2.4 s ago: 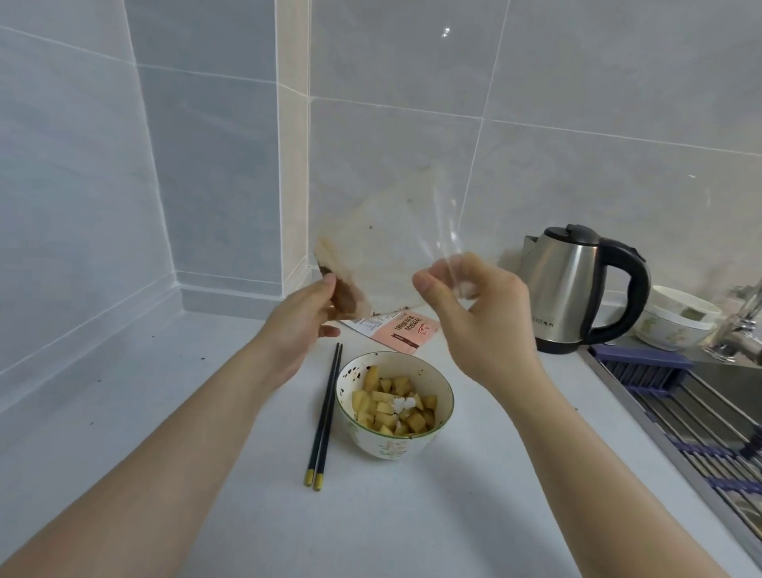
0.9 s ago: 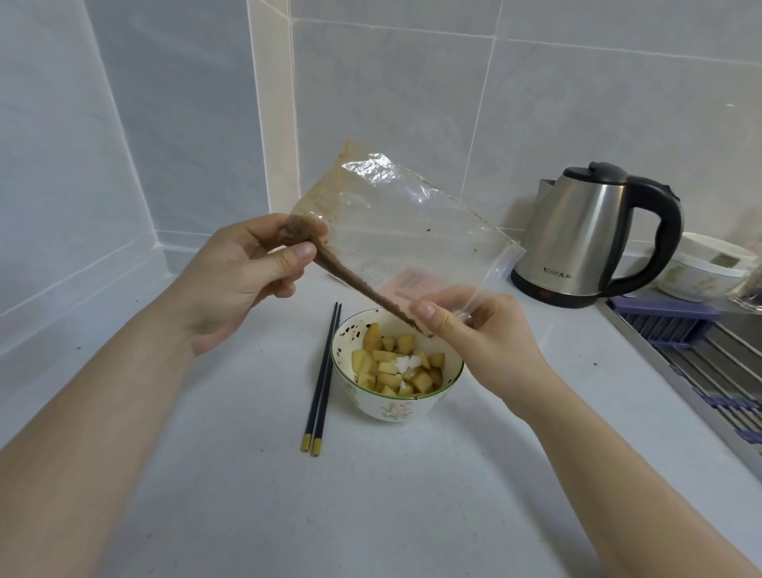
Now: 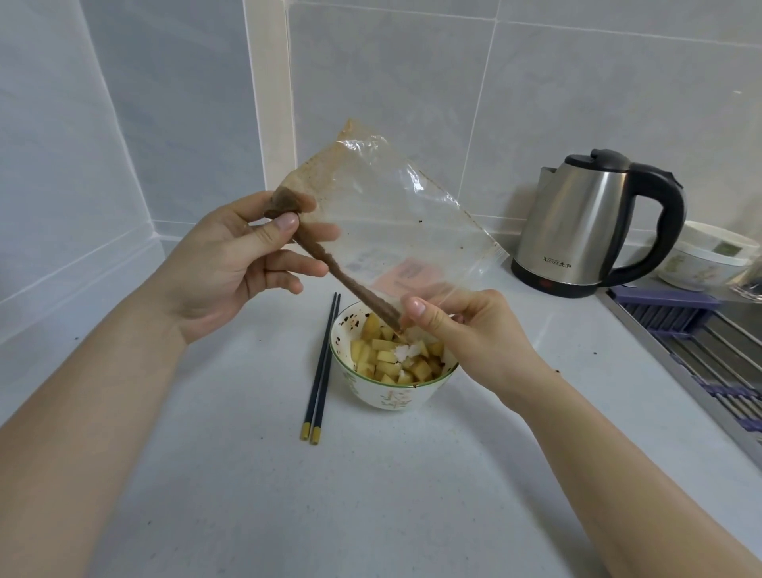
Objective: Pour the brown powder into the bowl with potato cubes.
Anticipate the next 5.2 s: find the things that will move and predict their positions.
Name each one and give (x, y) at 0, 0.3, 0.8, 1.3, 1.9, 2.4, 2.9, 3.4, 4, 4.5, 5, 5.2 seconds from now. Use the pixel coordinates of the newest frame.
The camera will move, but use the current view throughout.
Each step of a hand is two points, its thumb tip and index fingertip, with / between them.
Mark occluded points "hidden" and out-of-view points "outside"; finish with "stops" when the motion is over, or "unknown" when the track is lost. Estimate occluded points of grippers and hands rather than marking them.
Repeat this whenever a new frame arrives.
clear plastic bag of brown powder: (383, 226) (382, 224) (378, 224) (376, 223) (376, 220) (375, 224) (360, 215) (345, 202) (395, 254) (409, 252) (405, 266) (403, 268)
left hand: (297, 217)/(317, 207) (290, 212)/(312, 203) (286, 207)/(308, 198) (284, 205)/(307, 195) (281, 206)/(304, 196) (278, 208)/(301, 197) (294, 260)/(309, 259) (292, 276)/(295, 261) (337, 243)/(334, 216) (371, 233)/(381, 231) (395, 256)/(398, 253) (392, 257)/(394, 256)
right hand: (410, 302)/(404, 322) (410, 295)/(404, 313) (408, 296)/(407, 317) (408, 297)/(409, 317) (410, 293)/(412, 315) (408, 293)/(409, 316) (417, 223)/(415, 237) (364, 148)/(369, 159) (419, 221)/(417, 233) (413, 239)/(418, 220) (415, 258)/(413, 259) (416, 261)/(414, 262)

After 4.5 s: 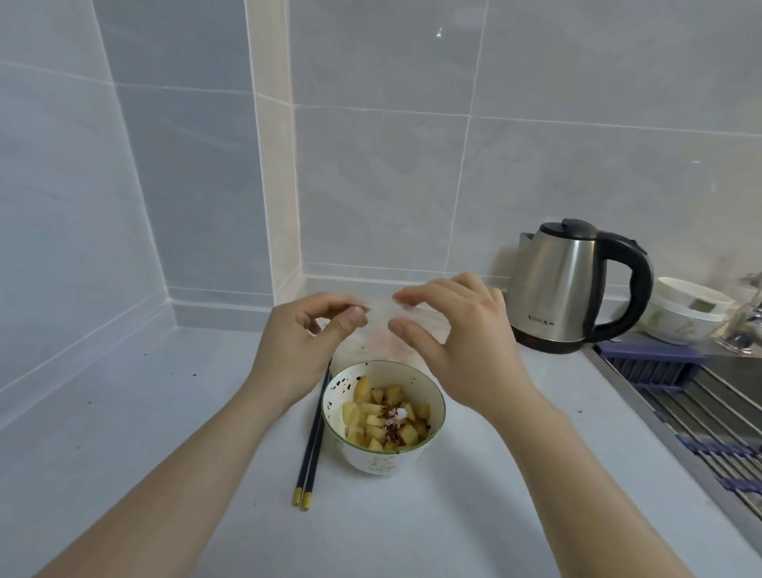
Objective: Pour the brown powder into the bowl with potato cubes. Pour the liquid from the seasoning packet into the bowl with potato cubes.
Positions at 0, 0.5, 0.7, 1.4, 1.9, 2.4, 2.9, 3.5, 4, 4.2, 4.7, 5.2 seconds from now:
clear plastic bag of brown powder: (389, 330) (386, 343) (384, 344) (383, 341) (373, 343) (296, 330) hidden hidden hidden hidden hidden hidden
left hand: (359, 309)/(367, 307) (379, 331)/(382, 328) (377, 331)/(378, 331) (358, 316)/(362, 318) (339, 300)/(342, 304) (250, 272)/(248, 272) unknown
right hand: (394, 316)/(399, 298) (397, 332)/(396, 333) (398, 335)/(397, 335) (412, 332)/(412, 336) (420, 330)/(419, 330) (368, 274)/(366, 282) outside unknown

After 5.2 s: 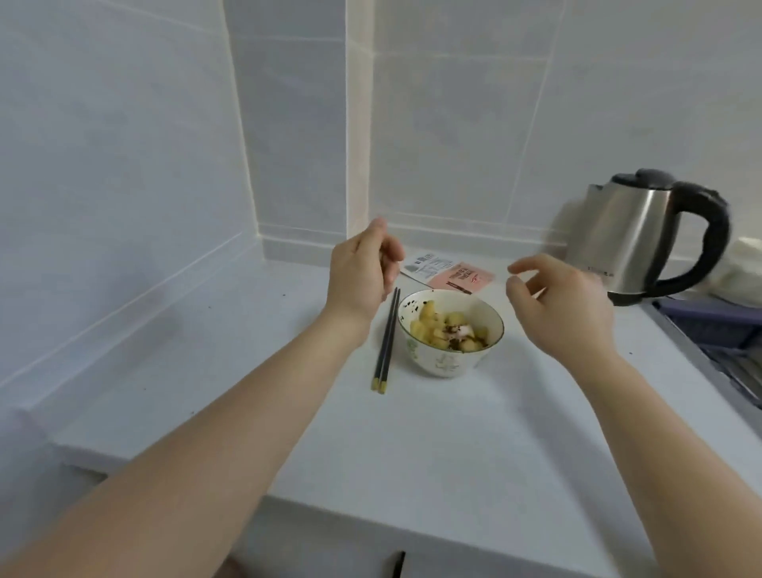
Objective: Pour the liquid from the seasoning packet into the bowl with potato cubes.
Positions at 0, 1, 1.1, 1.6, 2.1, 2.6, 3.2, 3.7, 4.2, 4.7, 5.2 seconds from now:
pink and white seasoning packet: (444, 272) (442, 275) (441, 276) (444, 278) (436, 264) (466, 246) (474, 247) (479, 254) (465, 250) (453, 251) (456, 248)
left hand: (378, 226)/(397, 262) (378, 242)/(405, 268) (381, 243)/(407, 270) (377, 248)/(399, 269) (397, 238)/(415, 261) (475, 283)/(468, 262) (485, 285)/(488, 281) (479, 293)/(491, 273) (475, 271)/(486, 273) (469, 271)/(463, 298) (469, 267)/(468, 295)
right hand: (515, 278)/(509, 272) (457, 285)/(494, 274) (455, 287)/(495, 277) (471, 272)/(480, 260) (470, 261)/(477, 265) (480, 253)/(492, 254) (480, 270)/(484, 250) (485, 276)/(485, 263) (488, 274)/(474, 278) (476, 278)/(475, 282) (476, 273)/(479, 282)

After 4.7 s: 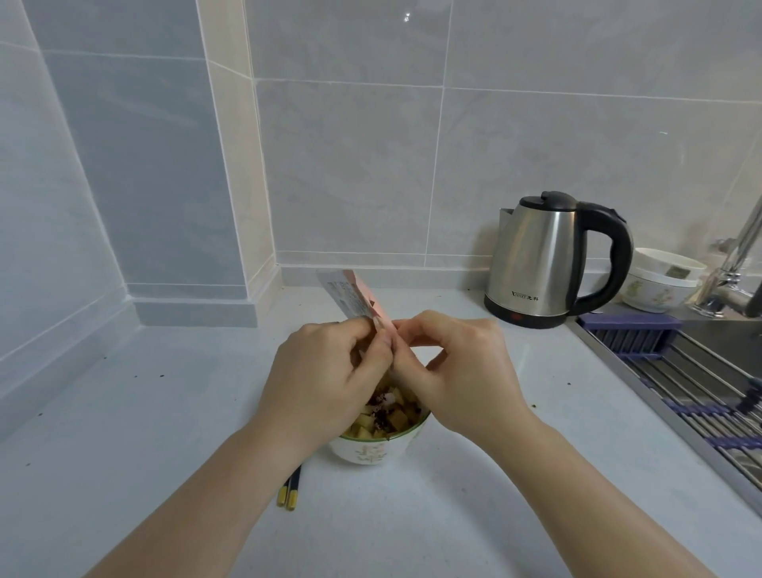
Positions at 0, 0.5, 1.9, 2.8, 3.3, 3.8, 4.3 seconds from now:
pink and white seasoning packet: (363, 305) (367, 301) (387, 274) (396, 294) (403, 292) (407, 298) (399, 288)
left hand: (385, 329)/(382, 363) (385, 324)/(389, 357) (359, 322)/(343, 343) (379, 336)/(358, 371) (378, 335)/(363, 368) (373, 344)/(364, 379) (380, 355)/(372, 367)
right hand: (395, 334)/(395, 338) (395, 328)/(400, 338) (403, 334)/(387, 319) (397, 346)/(403, 362) (406, 340)/(416, 357) (401, 345)/(410, 364) (397, 347)/(405, 362)

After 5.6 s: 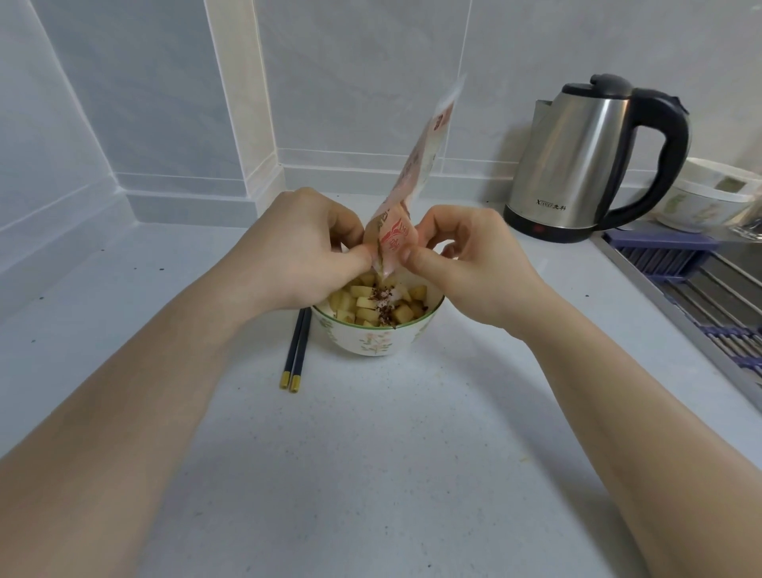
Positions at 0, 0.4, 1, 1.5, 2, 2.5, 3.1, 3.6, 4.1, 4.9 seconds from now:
pink and white seasoning packet: (411, 185) (390, 184) (406, 176) (382, 176) (410, 175) (404, 181) (406, 179) (396, 181) (366, 174) (414, 191)
left hand: (376, 246)/(365, 268) (386, 253)/(384, 266) (383, 246)/(378, 261) (376, 257)/(369, 263) (355, 244)/(353, 250) (357, 245)/(354, 252) (365, 240)/(365, 247) (372, 243)/(372, 251) (385, 228)/(385, 243) (316, 182)/(327, 201)
right hand: (404, 252)/(411, 261) (397, 247)/(407, 265) (403, 244)/(408, 259) (385, 252)/(385, 264) (389, 248)/(390, 259) (394, 248)/(395, 261) (389, 246)/(392, 262) (388, 242)/(390, 263) (390, 219)/(391, 224) (441, 130)/(440, 146)

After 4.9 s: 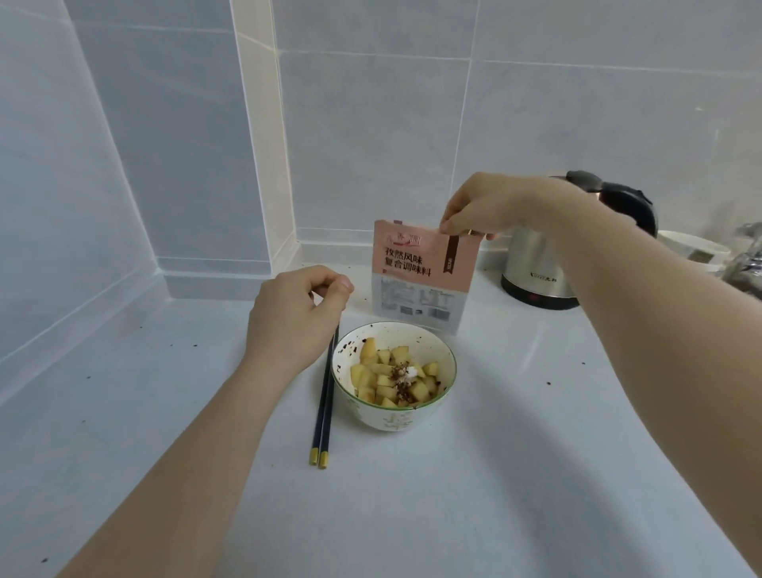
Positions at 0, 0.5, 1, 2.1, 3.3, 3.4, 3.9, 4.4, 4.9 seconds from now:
pink and white seasoning packet: (423, 277) (401, 291) (405, 308) (421, 318) (425, 318) (420, 318) (414, 290) outside hidden
left hand: (343, 277)/(351, 292) (367, 295)/(346, 254) (382, 316)/(388, 305) (405, 322)/(415, 309) (410, 311)/(414, 303) (410, 311)/(414, 307) (391, 276)/(384, 279) outside unknown
right hand: (444, 229)/(444, 240) (429, 274)/(425, 280) (454, 328)/(458, 271) (452, 314)/(458, 314) (435, 317)/(435, 313) (429, 318)/(430, 310) (438, 280)/(435, 282) outside unknown

